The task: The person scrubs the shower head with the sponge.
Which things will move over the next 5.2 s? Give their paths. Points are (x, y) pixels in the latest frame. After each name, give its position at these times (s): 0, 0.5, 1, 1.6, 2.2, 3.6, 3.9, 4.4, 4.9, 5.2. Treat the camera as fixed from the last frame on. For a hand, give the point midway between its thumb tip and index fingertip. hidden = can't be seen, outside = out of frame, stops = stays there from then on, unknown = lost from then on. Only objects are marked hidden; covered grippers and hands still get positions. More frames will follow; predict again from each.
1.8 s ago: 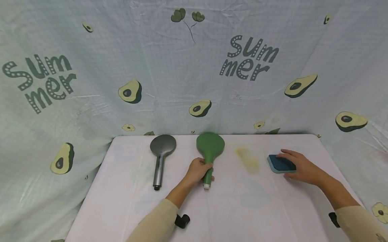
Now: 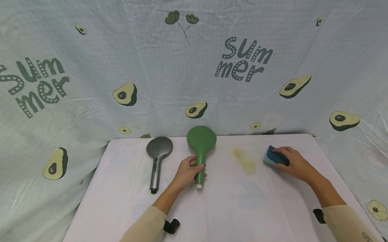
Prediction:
green shower head: (201, 151) (201, 144) (202, 141) (203, 137) (205, 136) (204, 137) (207, 140) stops
blue sponge: (275, 157) (269, 150) (246, 142) (211, 142) (203, 140) (199, 140) (206, 115) (204, 136) (212, 134) (223, 111)
right hand: (271, 158) (264, 152) (241, 146) (207, 150) (197, 147) (196, 145) (202, 121) (199, 144) (208, 142) (219, 116)

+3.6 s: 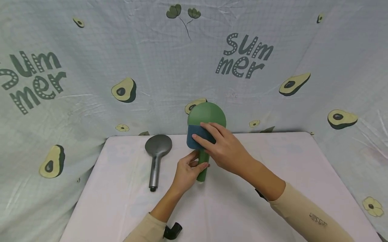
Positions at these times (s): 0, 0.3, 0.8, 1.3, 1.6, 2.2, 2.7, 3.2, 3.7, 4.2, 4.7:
green shower head: (205, 134) (207, 137) (207, 136) (207, 136) (208, 136) (201, 130) (201, 136) (199, 141) (201, 142) (210, 143) (209, 144)
blue sponge: (201, 137) (208, 112) (205, 133) (213, 132) (224, 108) (208, 138) (223, 115) (210, 130) (205, 131) (217, 103) (207, 130)
right hand: (197, 143) (204, 118) (200, 141) (209, 139) (220, 113) (205, 143) (220, 121) (207, 137) (202, 137) (213, 108) (203, 136)

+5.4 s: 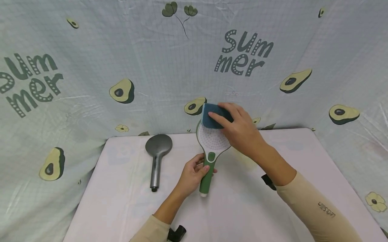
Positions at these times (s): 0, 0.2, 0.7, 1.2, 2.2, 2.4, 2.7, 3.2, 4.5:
green shower head: (212, 149) (211, 148) (206, 141) (204, 140) (204, 140) (206, 142) (206, 140) (205, 141) (205, 145)
blue sponge: (216, 116) (218, 115) (208, 146) (217, 123) (218, 124) (222, 112) (217, 127) (214, 132) (225, 115)
right hand: (212, 123) (213, 122) (204, 152) (213, 129) (213, 131) (217, 118) (212, 133) (210, 138) (223, 123)

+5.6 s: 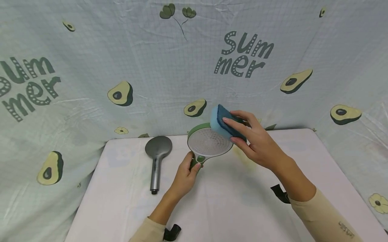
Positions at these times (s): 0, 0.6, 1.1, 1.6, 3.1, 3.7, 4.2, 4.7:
green shower head: (206, 148) (209, 146) (210, 147) (203, 149) (204, 143) (197, 143) (193, 143) (198, 137)
blue sponge: (227, 123) (239, 130) (232, 125) (220, 139) (227, 125) (242, 131) (241, 140) (228, 144)
left hand: (198, 159) (198, 157) (198, 157) (196, 157) (196, 159) (189, 147) (189, 146) (190, 137)
right hand: (225, 131) (237, 132) (228, 135) (217, 148) (222, 135) (237, 140) (236, 149) (225, 153)

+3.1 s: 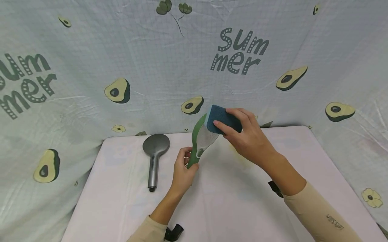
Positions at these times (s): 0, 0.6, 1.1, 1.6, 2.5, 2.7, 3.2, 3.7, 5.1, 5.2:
green shower head: (201, 140) (194, 140) (190, 139) (194, 134) (201, 126) (197, 124) stops
blue sponge: (222, 120) (237, 126) (236, 135) (224, 139) (212, 145) (208, 163) (207, 149) (210, 142) (215, 169) (214, 162)
left hand: (193, 156) (186, 143) (186, 142) (187, 133) (191, 124) (186, 123) (188, 123) (190, 125) stops
right hand: (218, 130) (232, 135) (231, 145) (220, 148) (209, 153) (205, 168) (203, 154) (207, 148) (211, 172) (210, 167)

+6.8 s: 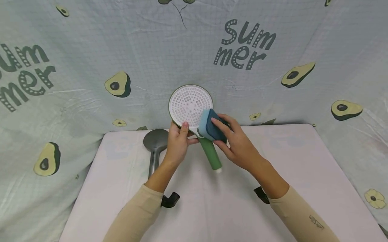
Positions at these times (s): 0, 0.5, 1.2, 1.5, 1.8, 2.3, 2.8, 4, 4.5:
green shower head: (196, 120) (188, 118) (187, 119) (185, 119) (188, 119) (189, 120) (190, 122) (186, 134) (199, 137)
blue sponge: (213, 126) (218, 158) (202, 167) (218, 160) (217, 162) (208, 167) (226, 153) stops
left hand: (185, 118) (177, 116) (175, 117) (173, 118) (175, 118) (177, 119) (175, 115) (188, 125) (192, 130)
right hand: (211, 133) (217, 161) (202, 172) (217, 165) (217, 166) (208, 171) (223, 157) (225, 158) (224, 155)

